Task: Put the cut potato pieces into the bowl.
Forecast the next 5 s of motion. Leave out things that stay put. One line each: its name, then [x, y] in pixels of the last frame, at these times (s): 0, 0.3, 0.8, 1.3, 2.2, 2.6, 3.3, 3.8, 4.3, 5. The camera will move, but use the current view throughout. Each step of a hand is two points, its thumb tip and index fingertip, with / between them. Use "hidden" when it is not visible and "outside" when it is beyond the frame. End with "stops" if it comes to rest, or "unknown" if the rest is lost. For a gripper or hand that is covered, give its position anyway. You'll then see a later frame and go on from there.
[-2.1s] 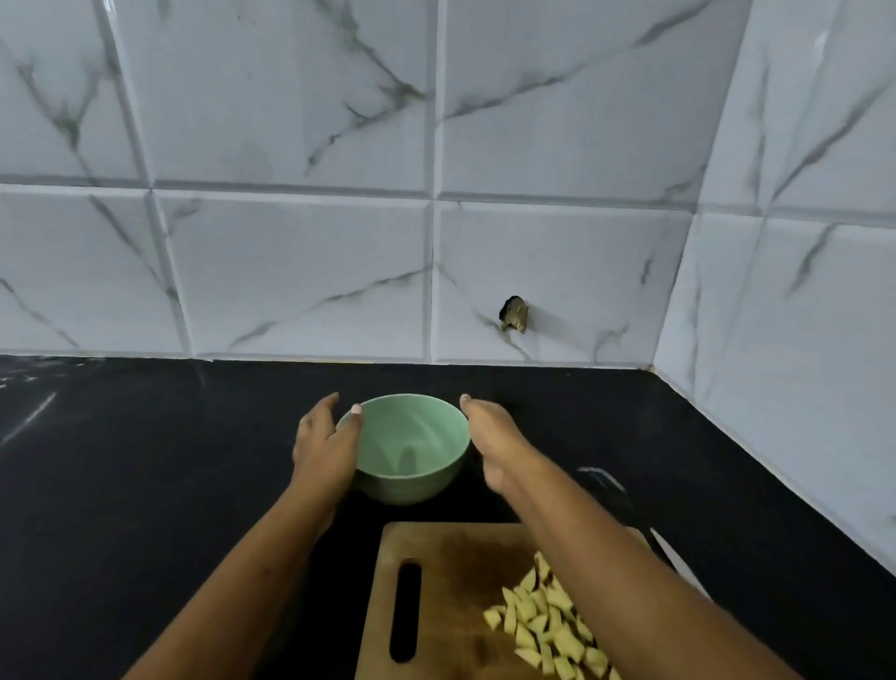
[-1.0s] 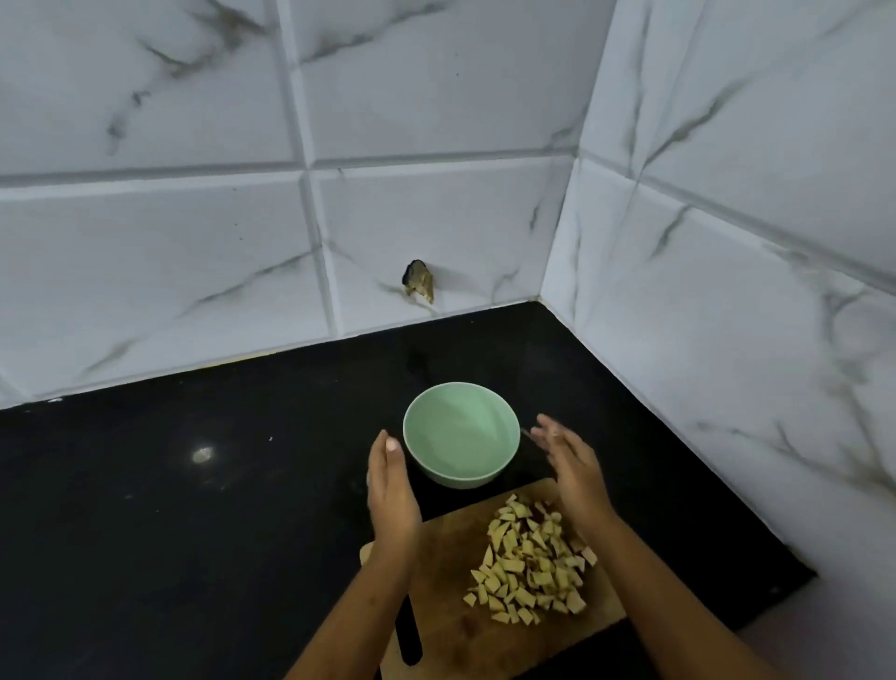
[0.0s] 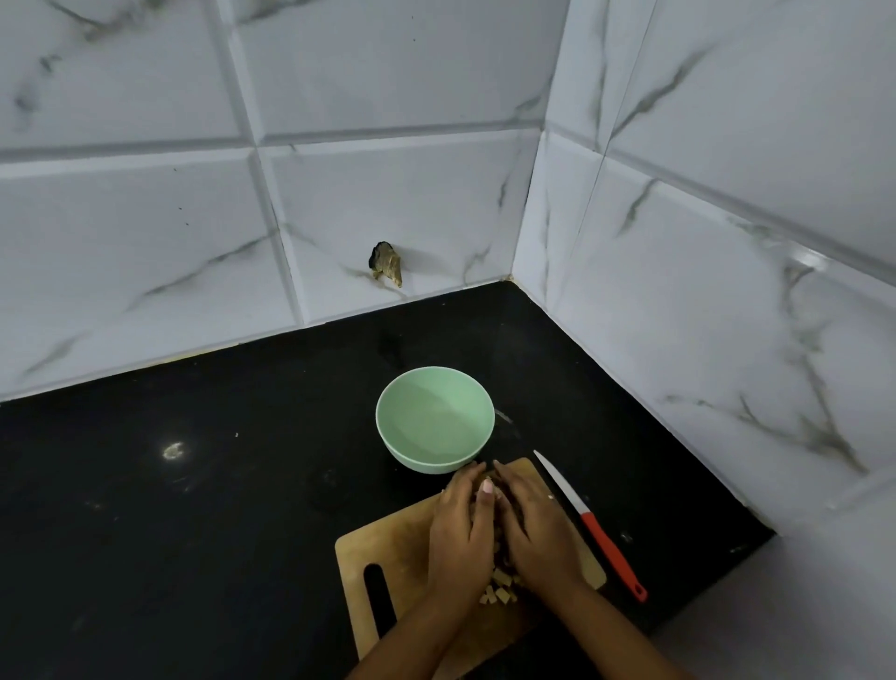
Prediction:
cut potato pieces: [500, 554] [506, 547] [508, 534] [519, 498] [434, 403] [438, 424] [497, 571] [489, 562] [485, 563] [471, 569]
left hand: [488, 480]/[488, 459] [487, 472]/[498, 458] [480, 460]/[507, 458] [475, 447]/[523, 449] [382, 362]/[430, 361] [374, 361]/[417, 374] [441, 489]/[476, 499] [450, 491]/[476, 477] [466, 494]/[487, 482] [450, 494]/[476, 476]
right hand: [495, 490]/[488, 461] [510, 484]/[499, 460] [515, 467]/[494, 479] [539, 451]/[504, 466] [451, 347]/[427, 369] [444, 359]/[429, 351] [479, 503]/[466, 479] [456, 573]/[453, 498] [459, 592]/[454, 496] [453, 563]/[437, 526]

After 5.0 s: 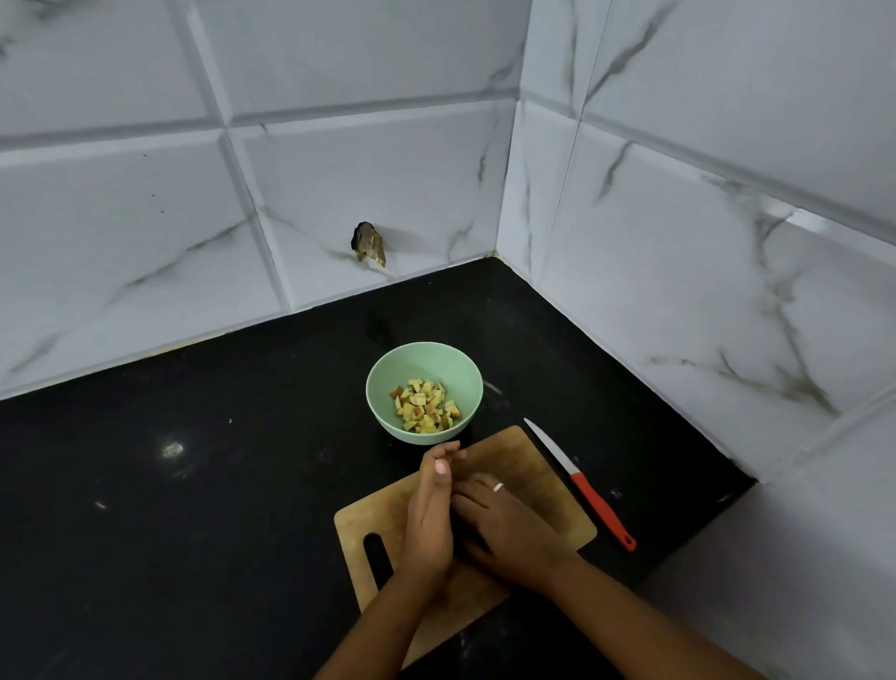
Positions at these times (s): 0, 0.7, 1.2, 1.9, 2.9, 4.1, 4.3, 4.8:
cut potato pieces: [466, 531] [457, 520] [454, 468] [425, 386] [430, 407] stops
left hand: [442, 460]/[466, 443] [435, 457]/[465, 450] [433, 450]/[468, 442] [414, 339]/[441, 342] [415, 458]/[450, 464] [427, 462]/[449, 454] [425, 459]/[448, 452] [426, 454]/[451, 449]
right hand: [449, 526]/[432, 494] [445, 512]/[444, 501] [451, 420]/[439, 443] [435, 336]/[417, 357] [459, 502]/[459, 462] [464, 484]/[468, 487] [465, 480]/[464, 480] [462, 483]/[468, 491]

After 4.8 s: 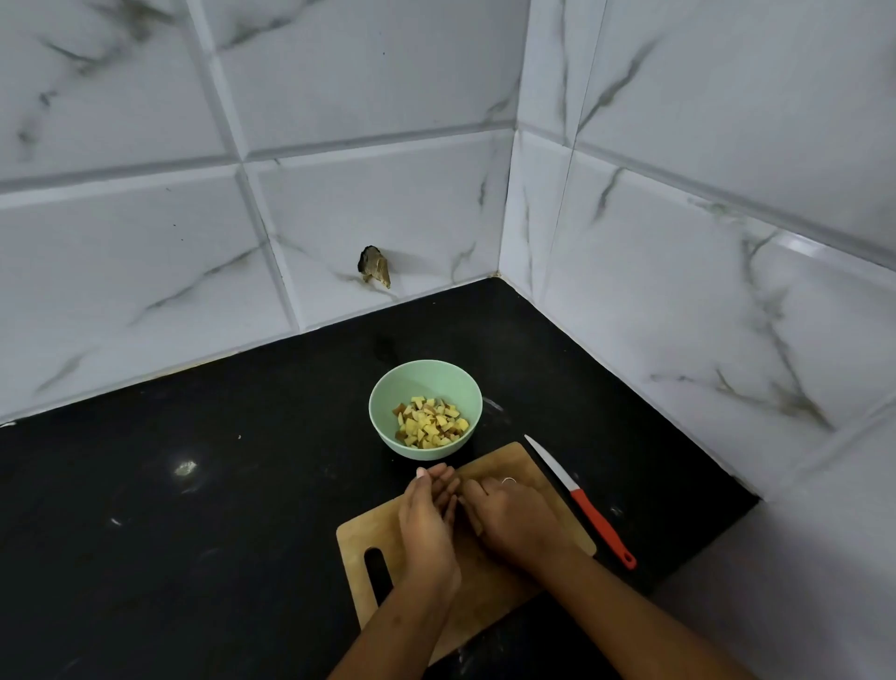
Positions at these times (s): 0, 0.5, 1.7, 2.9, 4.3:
light green bowl: [426, 409] [426, 409] [426, 409] [424, 410] [477, 532]
cut potato pieces: [430, 423] [447, 497] [443, 409] [430, 424] [430, 424]
red-handled knife: [581, 499] [581, 499] [581, 499] [557, 467] [577, 572]
left hand: [425, 469]/[450, 464] [413, 468]/[456, 453] [404, 345]/[446, 344] [396, 435]/[369, 412] [490, 618]/[396, 509]
right hand: [462, 499]/[468, 507] [415, 475]/[416, 484] [459, 349]/[437, 368] [558, 474]/[549, 456] [537, 504]/[538, 473]

